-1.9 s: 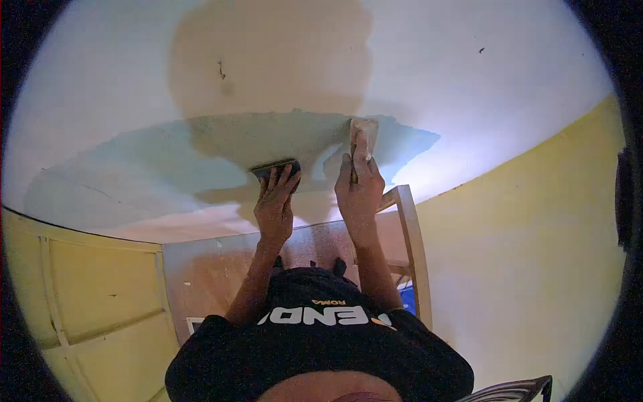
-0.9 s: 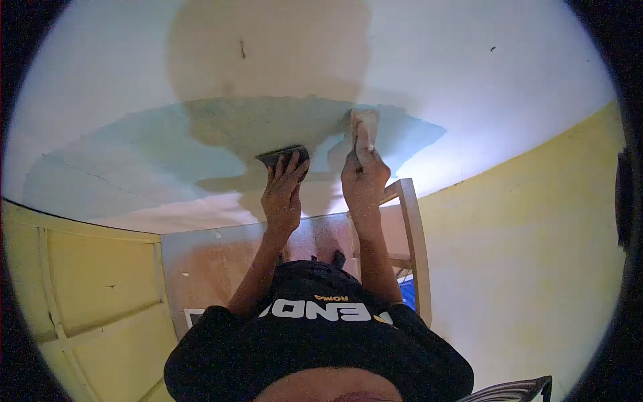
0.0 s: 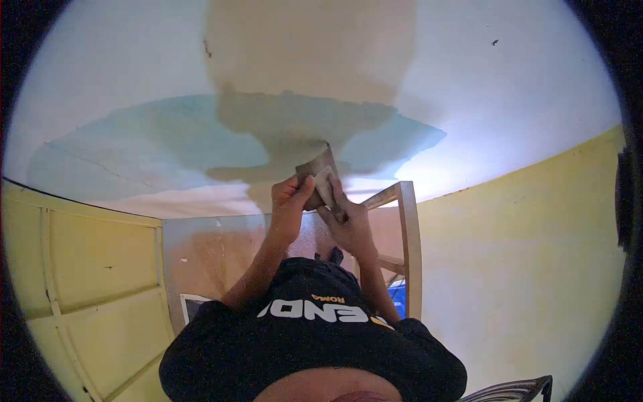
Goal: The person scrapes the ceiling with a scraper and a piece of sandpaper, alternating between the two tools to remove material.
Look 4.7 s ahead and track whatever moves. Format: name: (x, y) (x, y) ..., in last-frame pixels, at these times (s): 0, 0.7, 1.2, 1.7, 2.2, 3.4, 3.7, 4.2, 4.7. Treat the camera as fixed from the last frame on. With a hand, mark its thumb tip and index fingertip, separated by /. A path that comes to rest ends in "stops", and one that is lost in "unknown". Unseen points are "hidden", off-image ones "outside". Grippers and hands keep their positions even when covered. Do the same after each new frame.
dark sandpaper sheet: (315, 173) (318, 188) (310, 176) (310, 180) (288, 199) (307, 186) (287, 183) (288, 181) (289, 194)
scraper with yellow handle: (330, 195) (367, 212) (348, 226) (333, 230) (350, 204) (318, 212) (343, 217) (340, 233) (367, 210)
left hand: (308, 177)/(317, 172) (290, 182)/(301, 172) (311, 197)/(313, 189) (308, 211)/(312, 193) (283, 196)/(290, 199) (290, 183)/(303, 180) (277, 181)/(285, 178) (279, 179)/(290, 175) (277, 191)/(287, 189)
right hand: (321, 208)/(334, 178) (368, 203)/(355, 210) (353, 217)/(344, 234) (335, 242)/(332, 223) (344, 214)/(345, 191) (322, 232)/(319, 210) (340, 230)/(342, 210) (337, 240)/(332, 231) (368, 213)/(358, 215)

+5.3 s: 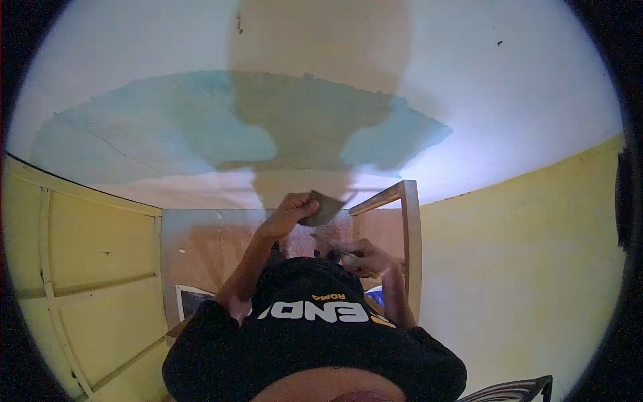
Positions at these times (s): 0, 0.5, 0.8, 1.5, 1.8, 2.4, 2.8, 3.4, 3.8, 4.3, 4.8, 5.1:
dark sandpaper sheet: (321, 209) (299, 196) (319, 198) (306, 199) (309, 191) (300, 220) (331, 195) (313, 234) (338, 217) (341, 224) (340, 212) (331, 190)
scraper with yellow handle: (342, 253) (367, 219) (329, 214) (372, 212) (333, 226) (366, 226) (342, 222) (370, 238) (352, 220) (359, 246) (364, 219) (351, 236)
left hand: (315, 205)/(321, 205) (292, 187)/(301, 186) (303, 187)/(314, 186) (296, 191)/(305, 190) (293, 182)/(304, 179) (292, 205)/(295, 210) (315, 189)/(326, 189) (310, 219)/(309, 225) (324, 202)/(333, 203) (335, 217)/(337, 224) (331, 198)/(341, 201) (323, 185)/(332, 184)
right hand: (344, 256)/(333, 244) (361, 221)/(357, 212) (335, 233)/(332, 216) (360, 218)/(359, 200) (334, 242)/(335, 226) (364, 234)/(354, 224) (342, 241)/(341, 220) (371, 243)/(359, 233) (357, 236)/(354, 217) (369, 247)/(353, 250) (363, 233)/(368, 211) (354, 253)/(355, 232)

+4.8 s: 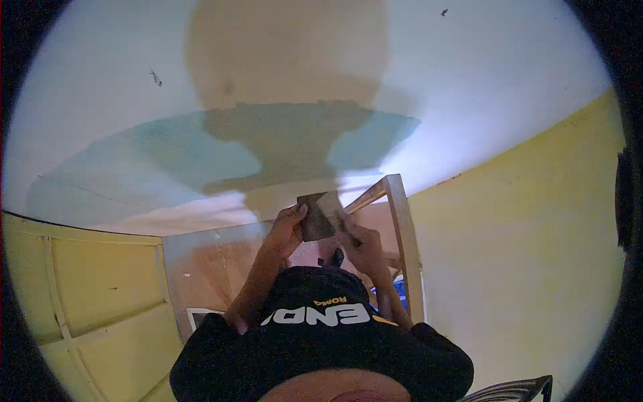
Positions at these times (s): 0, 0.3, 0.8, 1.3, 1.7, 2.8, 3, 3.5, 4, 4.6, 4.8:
dark sandpaper sheet: (315, 217) (301, 197) (305, 233) (317, 226) (303, 209) (291, 224) (275, 223) (275, 216) (291, 182) (313, 164) (311, 163)
scraper with yellow handle: (340, 220) (332, 239) (343, 255) (332, 228) (339, 249) (370, 192) (363, 190) (368, 192) stops
left hand: (303, 204)/(316, 205) (292, 193)/(302, 191) (297, 224)/(299, 230) (303, 210)/(314, 213) (293, 198)/(302, 200) (284, 215)/(285, 219) (267, 209)/(272, 214) (268, 211)/(270, 213) (286, 210)/(290, 192) (312, 188)/(327, 166) (312, 184)/(324, 164)
right hand: (341, 234)/(342, 212) (338, 255)/(335, 234) (354, 255)/(339, 260) (330, 243)/(331, 225) (345, 260)/(344, 247) (365, 187)/(372, 181) (360, 185)/(370, 178) (365, 185)/(374, 178) stops

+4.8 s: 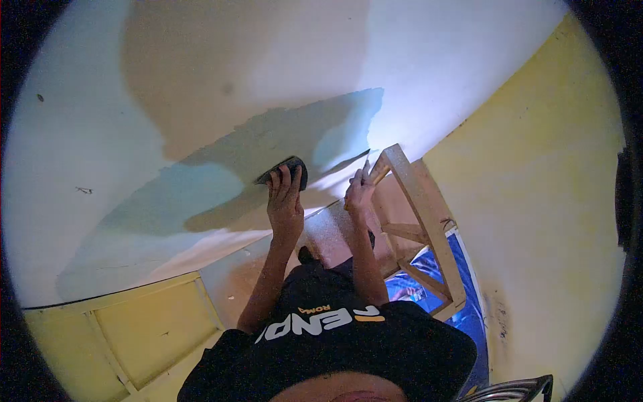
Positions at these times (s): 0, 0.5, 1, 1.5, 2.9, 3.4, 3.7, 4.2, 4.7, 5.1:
right hand: (358, 170)/(364, 161) (354, 173)/(364, 163) (346, 178)/(367, 163) (347, 179)/(368, 161) (348, 176)/(370, 162) (348, 177)/(368, 163) (350, 175)/(367, 160) stops

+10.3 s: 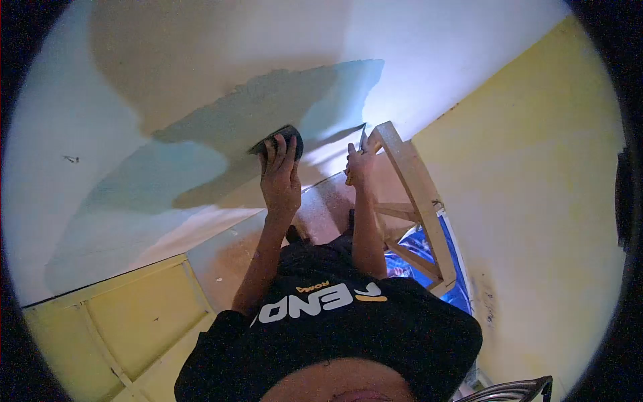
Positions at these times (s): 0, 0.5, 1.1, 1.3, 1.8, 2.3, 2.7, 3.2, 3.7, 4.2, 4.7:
right hand: (350, 143)/(364, 133) (351, 143)/(360, 135) (350, 143)/(359, 137) (352, 144)/(358, 140) (350, 145)/(351, 147) (354, 141)/(356, 141) (349, 144)/(352, 146) (351, 143)/(354, 143) (354, 143)/(361, 136) stops

